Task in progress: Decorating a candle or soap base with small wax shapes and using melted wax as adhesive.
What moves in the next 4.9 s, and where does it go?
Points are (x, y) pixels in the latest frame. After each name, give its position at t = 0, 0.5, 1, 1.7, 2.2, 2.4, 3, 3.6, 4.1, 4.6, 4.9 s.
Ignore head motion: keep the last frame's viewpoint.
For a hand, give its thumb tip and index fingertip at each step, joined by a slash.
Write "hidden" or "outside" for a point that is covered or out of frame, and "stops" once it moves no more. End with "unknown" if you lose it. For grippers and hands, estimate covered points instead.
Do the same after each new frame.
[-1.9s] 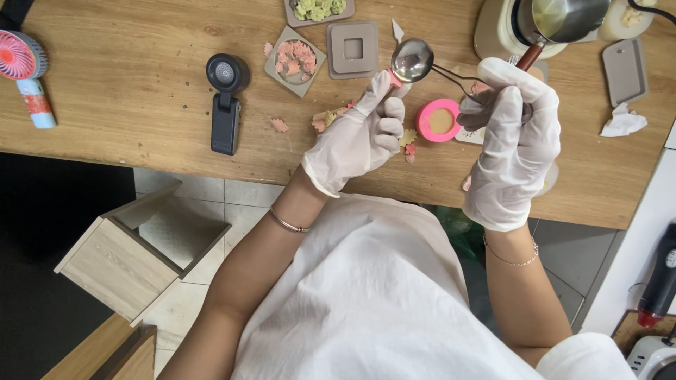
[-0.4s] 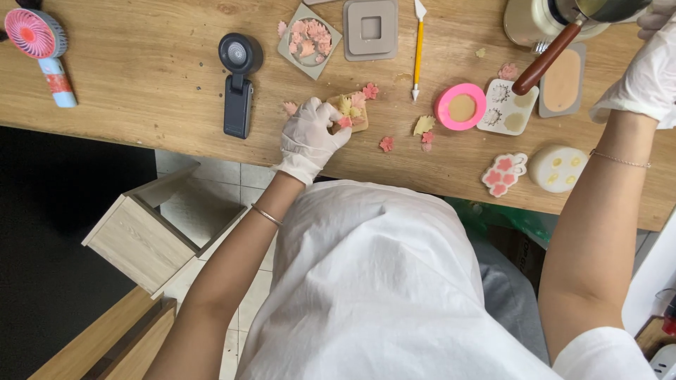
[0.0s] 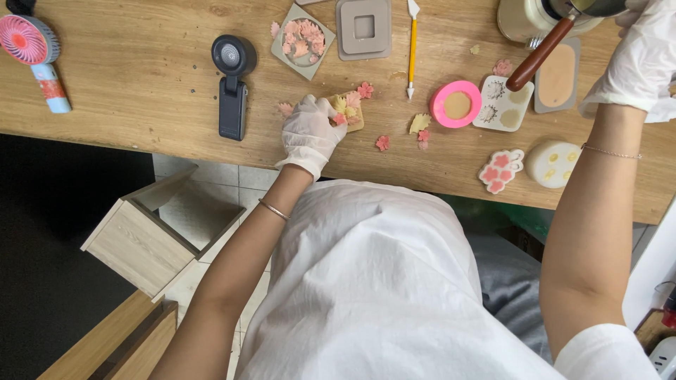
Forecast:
left hand: (343, 122)/(330, 115) (342, 123)/(329, 114) (344, 127)/(329, 117) (295, 131)/(278, 114) (271, 146)/(255, 133) (266, 147)/(251, 137) (274, 149)/(256, 137) (312, 127)/(317, 110) (345, 150)/(323, 108) (334, 143)/(319, 106) (334, 144)/(320, 106)
right hand: outside/(629, 12) (622, 15)/(628, 3) (359, 135)/(344, 114) (359, 139)/(343, 116) (361, 133)/(343, 111) (360, 135)/(341, 116) (361, 137)/(345, 119) (410, 136)/(405, 143) (379, 150)/(383, 127) (370, 148)/(358, 118) (370, 143)/(355, 119)

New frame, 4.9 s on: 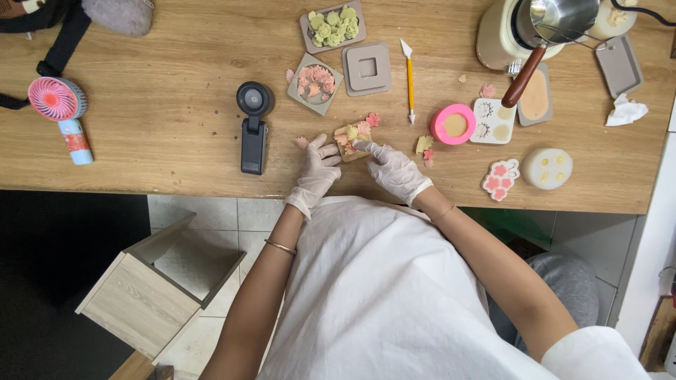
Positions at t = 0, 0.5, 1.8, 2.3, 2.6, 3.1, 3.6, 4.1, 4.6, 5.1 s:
red-pink wax blossom: (372, 119) (372, 119) (337, 123) (339, 133) (340, 136) (342, 134) (344, 135) (356, 132) stops
small pale green wax flower: hidden hidden hidden hidden hidden hidden hidden hidden (324, 20) (343, 133)
left hand: (338, 169)/(322, 136) (318, 133)/(306, 112) (337, 126)/(335, 107) (330, 127)/(330, 115) (330, 125)/(333, 118) (334, 124)/(338, 116) (334, 124)/(335, 114) (327, 60)/(318, 44) (329, 33)/(320, 18) (341, 128)/(341, 123)
right hand: (374, 164)/(358, 144) (440, 159)/(433, 147) (443, 181)/(438, 175) (435, 180)/(429, 175) (437, 180)/(431, 175) (436, 180)/(430, 174) (436, 182)/(430, 176) (439, 186)/(433, 179) (448, 190)/(444, 182) (438, 188)/(434, 182)

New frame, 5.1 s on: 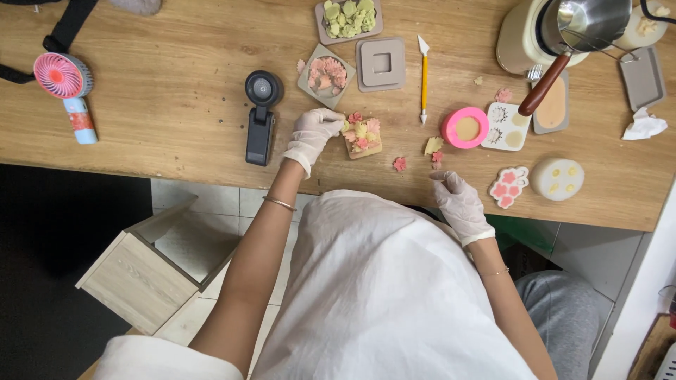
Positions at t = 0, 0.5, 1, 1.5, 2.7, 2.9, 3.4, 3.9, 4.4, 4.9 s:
small pale green wax flower: (345, 126) (349, 124) (348, 126) (350, 128) (347, 129) (349, 128) (350, 126) (351, 126) (346, 123) (325, 136)
left hand: (343, 121)/(344, 116) (348, 120)/(349, 115) (345, 124)/(345, 118) (348, 129)/(347, 123) (344, 124)/(346, 121) (346, 125)/(349, 121) (348, 126)/(352, 117) (350, 128)/(353, 117) (346, 127)/(347, 114) (326, 138)/(325, 128)

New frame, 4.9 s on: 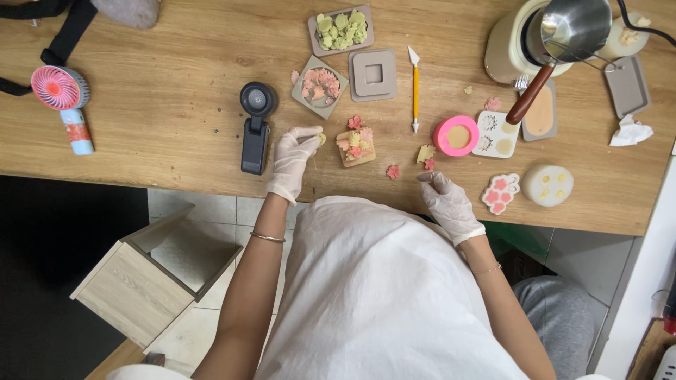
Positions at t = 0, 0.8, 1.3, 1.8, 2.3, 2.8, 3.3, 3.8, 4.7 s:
red-pink wax blossom: (355, 122) (355, 122) (355, 122) (355, 122) (355, 122) (349, 125) (344, 126) stops
small pale green wax flower: (321, 138) (362, 177) (363, 162) (362, 161) (374, 160) (395, 145) stops
left hand: (322, 140)/(321, 130) (359, 187)/(357, 170) (354, 192)/(351, 184) (358, 178)/(365, 174) (352, 173)/(355, 175) (369, 112)/(347, 97) (346, 117)/(336, 111) (337, 123)/(338, 118) (347, 116)/(348, 121)
right hand: (423, 186)/(421, 181) (375, 174)/(371, 177) (375, 163)/(372, 164) (375, 162)/(373, 163) (379, 157)/(379, 164) (406, 148)/(404, 156) (420, 161)/(413, 162) (416, 158)/(410, 159) (415, 158)/(408, 159)

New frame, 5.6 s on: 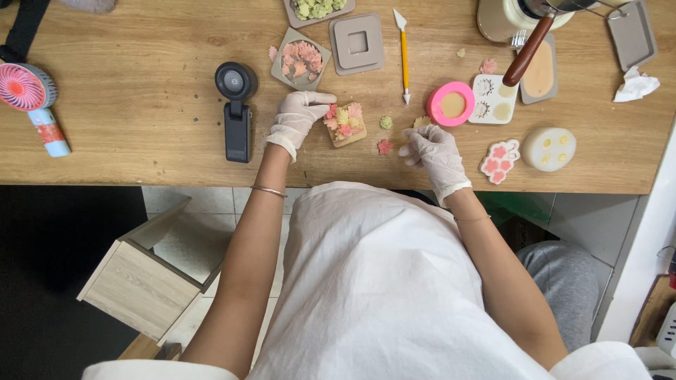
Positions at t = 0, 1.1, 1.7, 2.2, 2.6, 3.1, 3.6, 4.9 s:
steel saucepan with wooden handle: (560, 4) (560, 4) (560, 4) (560, 4) (560, 4) (560, 4) (560, 4) outside
red-pink wax blossom: (331, 111) (330, 111) (333, 111) (334, 110) (330, 108) (324, 107) (300, 116) (290, 144)
small red-pink wax flower: hidden (426, 137) (402, 143) (364, 135) stops
left hand: (328, 107)/(333, 100) (328, 109)/(333, 101) (329, 109)/(334, 101) (330, 108)/(334, 99) (326, 105)/(329, 96) (320, 106)/(320, 95) (299, 122)/(298, 108) (285, 149)/(285, 138)
right hand: (413, 133)/(407, 136) (426, 146)/(438, 142) (395, 148)/(408, 140) (357, 142)/(375, 138) (357, 144)/(372, 133) (363, 138)/(378, 129) (585, 40)/(615, 26) (497, 42)/(488, 30)

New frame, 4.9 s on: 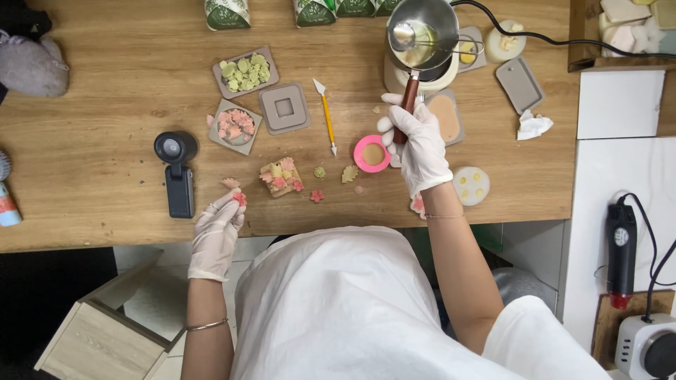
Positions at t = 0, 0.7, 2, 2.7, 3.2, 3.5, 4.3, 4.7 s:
small metal ladle with wire handle: (425, 41) (353, 81) (357, 88) (357, 88) (357, 94) (355, 92) (355, 92) (282, 134)
steel saucepan with wooden handle: (421, 37) (350, 83) stops
red-pink wax blossom: (240, 198) (237, 215) (241, 214) (240, 213) (243, 212) (245, 210) (253, 201) (251, 192)
left hand: (234, 205)/(234, 194) (232, 220)/(231, 208) (235, 219)/(235, 209) (235, 219)/(235, 208) (237, 216)/(237, 206) (240, 215)/(239, 205) (248, 206)/(247, 195) (247, 195)/(245, 185)
right hand: (394, 108)/(388, 98) (389, 124)/(397, 121) (365, 146)/(379, 134) (389, 75)/(383, 87) (376, 80)/(386, 91) (369, 75)/(368, 76) (388, 85)/(380, 84) (309, 110)/(303, 115)

